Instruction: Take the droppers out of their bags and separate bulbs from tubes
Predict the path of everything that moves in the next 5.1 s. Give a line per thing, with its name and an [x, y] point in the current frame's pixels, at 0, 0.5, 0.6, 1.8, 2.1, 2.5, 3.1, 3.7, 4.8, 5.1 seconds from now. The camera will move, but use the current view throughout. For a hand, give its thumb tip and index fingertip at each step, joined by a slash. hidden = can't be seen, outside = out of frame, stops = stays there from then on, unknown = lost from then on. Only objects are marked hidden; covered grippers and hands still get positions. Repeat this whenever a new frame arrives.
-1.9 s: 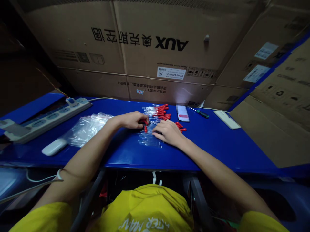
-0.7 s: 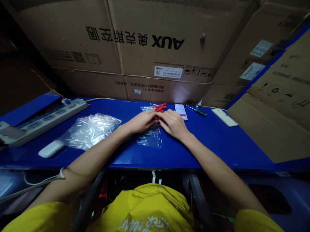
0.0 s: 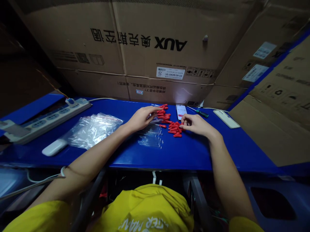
glass dropper with red bulb: hidden [156, 111] [156, 111] [160, 119] [159, 119] [159, 119] [160, 118] [158, 117] [155, 115] [154, 114]
left hand: [156, 115]/[163, 110] [160, 114]/[160, 104] [161, 114]/[159, 109] [159, 122]/[152, 126] [159, 122]/[151, 126] [158, 121]/[151, 125] [157, 120]/[149, 124] [158, 120]/[149, 124] [140, 97]/[136, 105] [155, 116]/[154, 116]
right hand: [180, 126]/[183, 125] [178, 118]/[180, 119] [173, 117]/[174, 116] [160, 123]/[163, 123] [160, 122]/[163, 123] [160, 121]/[164, 122] [160, 121]/[165, 122] [161, 120]/[161, 121] [179, 110]/[178, 110] [164, 115]/[161, 115]

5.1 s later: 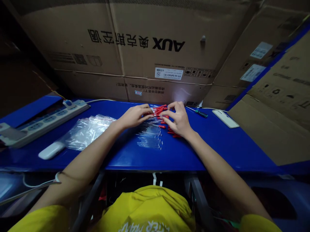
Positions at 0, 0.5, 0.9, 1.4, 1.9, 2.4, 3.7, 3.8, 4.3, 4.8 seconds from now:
glass dropper with red bulb: hidden hidden hidden hidden hidden hidden [157, 110] [159, 111] [159, 116] [157, 119]
left hand: [154, 117]/[153, 118] [149, 110]/[148, 110] [153, 115]/[153, 116] [161, 120]/[161, 112] [162, 148]/[165, 137] [154, 121]/[154, 121] [159, 110]/[161, 104] [160, 112]/[161, 110] [159, 121]/[156, 120] [157, 123]/[153, 126]
right hand: [163, 116]/[160, 116] [153, 126]/[153, 127] [153, 128]/[154, 128] [160, 122]/[159, 121] [184, 118]/[180, 117] [180, 125]/[182, 126] [161, 116]/[159, 111] [162, 116]/[160, 112] [160, 121]/[161, 122] [157, 124]/[161, 124]

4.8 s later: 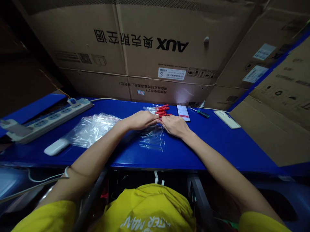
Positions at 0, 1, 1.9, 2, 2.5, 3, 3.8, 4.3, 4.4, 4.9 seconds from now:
glass dropper with red bulb: [160, 118] [153, 111] [158, 115] [159, 117] [163, 115] hidden hidden hidden hidden hidden
glass dropper with red bulb: hidden hidden hidden hidden hidden hidden [165, 110] [165, 112] [163, 113] [162, 117]
left hand: [160, 122]/[155, 125] [153, 112]/[153, 111] [157, 119]/[159, 116] [159, 119]/[163, 116] [160, 116]/[164, 109] [157, 121]/[156, 121] [160, 113]/[160, 114] [165, 120]/[165, 114] [164, 119]/[163, 111] [162, 121]/[157, 124]
right hand: [160, 122]/[164, 122] [160, 123]/[158, 124] [158, 122]/[159, 118] [160, 121]/[158, 114] [167, 117]/[167, 116] [178, 120]/[179, 118] [171, 113]/[172, 111] [168, 115]/[165, 115] [167, 116]/[164, 116] [161, 121]/[163, 122]

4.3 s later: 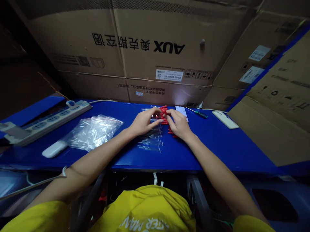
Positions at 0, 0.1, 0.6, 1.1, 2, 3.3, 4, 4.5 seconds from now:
glass dropper with red bulb: [163, 113] [161, 114] [160, 118] [159, 119] [149, 105] [158, 115] hidden hidden
red rubber bulb: hidden hidden hidden hidden hidden hidden [181, 112] [181, 128]
left hand: [163, 121]/[162, 115] [161, 120]/[161, 113] [159, 122]/[155, 125] [158, 123]/[152, 127] [147, 105]/[146, 107] [155, 117]/[158, 114] [157, 120]/[158, 121] [156, 122]/[154, 123]
right hand: [165, 116]/[162, 116] [164, 117]/[161, 117] [159, 122]/[161, 123] [159, 123]/[162, 124] [173, 111]/[170, 109] [155, 127]/[157, 123] [178, 114]/[179, 111] [180, 132]/[182, 129]

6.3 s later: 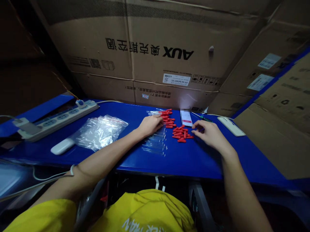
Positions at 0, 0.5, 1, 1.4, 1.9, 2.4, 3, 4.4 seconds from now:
glass dropper with red bulb: hidden [168, 121] [166, 113] [158, 110] [164, 115] [161, 119] [161, 117] [157, 112]
left hand: [162, 124]/[162, 124] [163, 124]/[162, 124] [165, 118]/[166, 113] [164, 113]/[165, 113] [163, 118]/[161, 118] [162, 121]/[158, 125] [161, 119]/[157, 123] [157, 114]/[157, 113]
right hand: [192, 131]/[192, 130] [173, 125]/[176, 125] [167, 113]/[168, 107] [162, 114]/[160, 109] [166, 120]/[165, 119] [161, 123]/[164, 122] [163, 121]/[164, 120] [172, 114]/[171, 116]

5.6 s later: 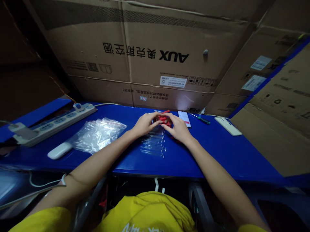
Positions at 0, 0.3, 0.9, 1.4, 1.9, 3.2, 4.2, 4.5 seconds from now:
glass dropper with red bulb: hidden hidden hidden hidden [163, 126] [163, 117] [147, 114] [133, 95]
left hand: [162, 122]/[164, 117] [165, 122]/[165, 119] [163, 128]/[163, 127] [163, 128]/[164, 128] [163, 127]/[165, 129] [162, 120]/[160, 123] [146, 113]/[139, 119] [132, 95]/[132, 100]
right hand: [163, 125]/[162, 117] [169, 121]/[169, 121] [183, 124]/[184, 126] [192, 136]/[189, 134] [188, 128]/[187, 127] [166, 121]/[164, 111] [173, 121]/[172, 122] [188, 113]/[186, 110]

